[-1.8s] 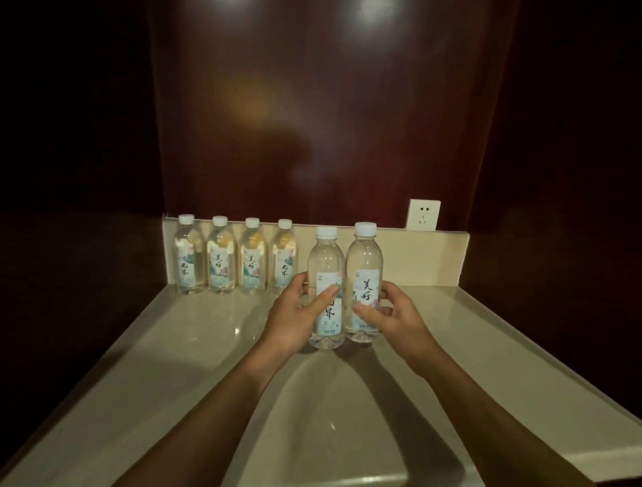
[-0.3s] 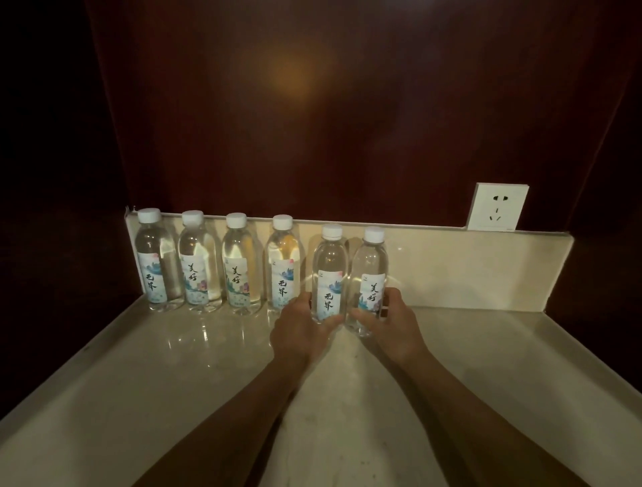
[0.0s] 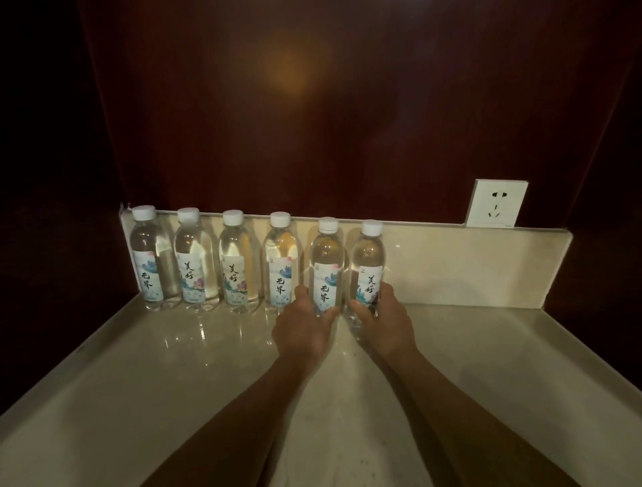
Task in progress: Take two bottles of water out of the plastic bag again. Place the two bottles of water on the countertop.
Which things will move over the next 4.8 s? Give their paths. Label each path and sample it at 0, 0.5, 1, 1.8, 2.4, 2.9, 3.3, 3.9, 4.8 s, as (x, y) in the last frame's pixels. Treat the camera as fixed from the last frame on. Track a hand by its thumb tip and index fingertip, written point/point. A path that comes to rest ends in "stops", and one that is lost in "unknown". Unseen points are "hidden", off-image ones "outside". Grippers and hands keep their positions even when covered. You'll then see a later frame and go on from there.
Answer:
left hand: (338, 302)/(311, 295) (335, 298)/(312, 291) (335, 296)/(315, 294) (334, 297)/(312, 291) (336, 297)/(312, 290) (334, 303)/(311, 299) (326, 291)/(313, 291) (291, 321)/(284, 320) unknown
right hand: (350, 299)/(364, 287) (353, 295)/(369, 283) (352, 295)/(371, 282) (353, 296)/(372, 289) (352, 296)/(373, 289) (346, 303)/(372, 293) (368, 297)/(388, 285) (322, 315)/(330, 305) unknown

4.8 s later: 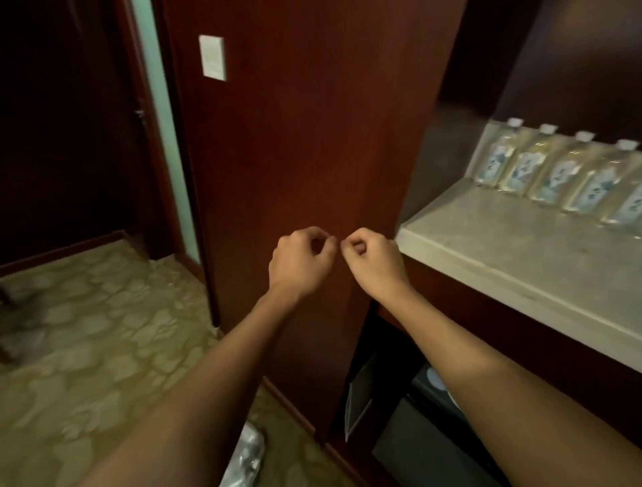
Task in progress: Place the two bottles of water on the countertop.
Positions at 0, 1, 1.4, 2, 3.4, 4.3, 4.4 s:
clear water bottle with white cap and blue 无界 label: hidden hidden hidden hidden (187, 464) (168, 474) (171, 473)
left hand: (334, 233)/(335, 239) (169, 418)/(174, 418) (170, 461)/(174, 457) (192, 457)/(193, 454) (180, 452)/(200, 455) (169, 458)/(178, 468) (171, 456)/(181, 467)
right hand: (341, 239)/(343, 249) (196, 422)/(201, 422) (190, 462)/(194, 465) outside/(203, 478) (197, 464)/(178, 484) (204, 459)/(212, 446) (207, 462)/(220, 441)

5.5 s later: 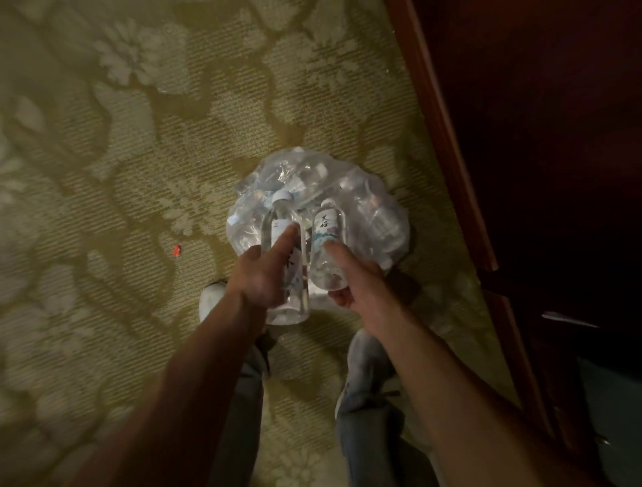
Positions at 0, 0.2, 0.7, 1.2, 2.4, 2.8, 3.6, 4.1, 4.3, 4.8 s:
clear water bottle with white cap and blue 无界 label: (285, 261) (283, 299) hidden hidden hidden hidden hidden hidden hidden hidden
clear water bottle with white cap and floral 美好 label: (328, 244) (340, 268) hidden hidden hidden hidden hidden hidden hidden hidden
left hand: (293, 223)/(297, 255) (299, 245)/(304, 297) unknown
right hand: (321, 245)/(319, 263) (340, 269)/(341, 301) unknown

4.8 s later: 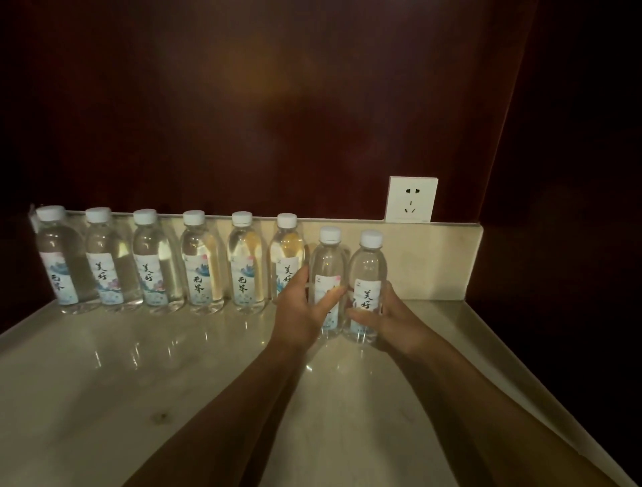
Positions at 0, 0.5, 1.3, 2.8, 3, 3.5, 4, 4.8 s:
clear water bottle with white cap and blue 无界 label: (327, 284) (326, 284) (330, 269) stops
clear water bottle with white cap and floral 美好 label: (366, 287) (366, 285) (368, 271) (368, 266) stops
left hand: (342, 288)/(331, 270) (337, 318)/(314, 301) (335, 299)/(322, 295) (335, 300)/(316, 294) (335, 302)/(317, 295) (335, 301)/(317, 295) (335, 301)/(318, 297) (336, 313)/(323, 304)
right hand: (345, 311)/(356, 285) (343, 321)/(370, 302) (350, 300)/(370, 293) (353, 298)/(373, 292) (353, 298)/(373, 291) (355, 298)/(374, 292) (354, 297)/(373, 290) (364, 308)/(376, 300)

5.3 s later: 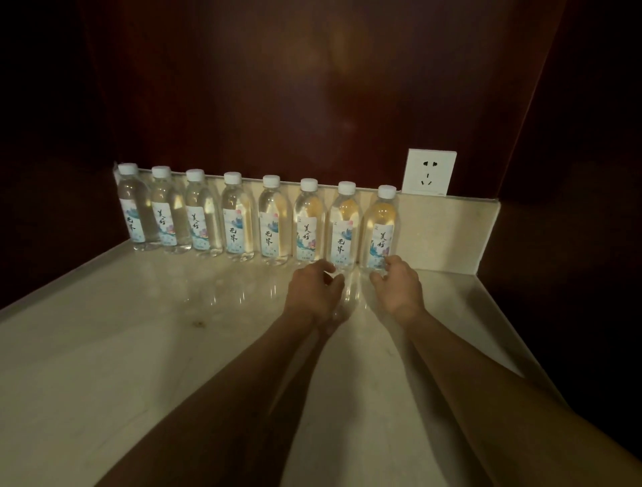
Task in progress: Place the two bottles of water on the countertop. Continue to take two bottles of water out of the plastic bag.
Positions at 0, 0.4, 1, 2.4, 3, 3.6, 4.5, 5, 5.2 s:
left hand: (339, 273)/(333, 270) (301, 287)/(297, 283) outside outside outside outside outside outside outside
right hand: (374, 271)/(384, 261) (335, 278)/(345, 270) outside outside outside outside outside outside outside

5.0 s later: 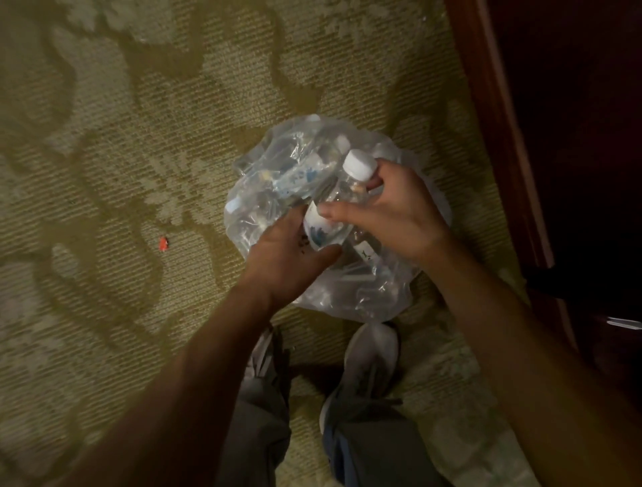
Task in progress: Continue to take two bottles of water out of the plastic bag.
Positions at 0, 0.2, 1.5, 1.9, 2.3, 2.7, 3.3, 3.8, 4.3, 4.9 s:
clear water bottle with white cap and blue 无界 label: (336, 204) (316, 223) (284, 259) (279, 284) (285, 258) hidden hidden hidden hidden hidden
clear water bottle with white cap and blue 无界 label: hidden hidden (364, 247) (366, 231) (392, 205) hidden hidden hidden hidden hidden
left hand: (340, 246)/(324, 211) (338, 238)/(322, 224) (303, 260)/(284, 257) (300, 278)/(280, 282) (334, 240)/(296, 251) unknown
right hand: (319, 205)/(346, 187) (324, 167)/(323, 166) (327, 299)/(342, 284) (350, 242)/(382, 205) (342, 220)/(381, 179) unknown

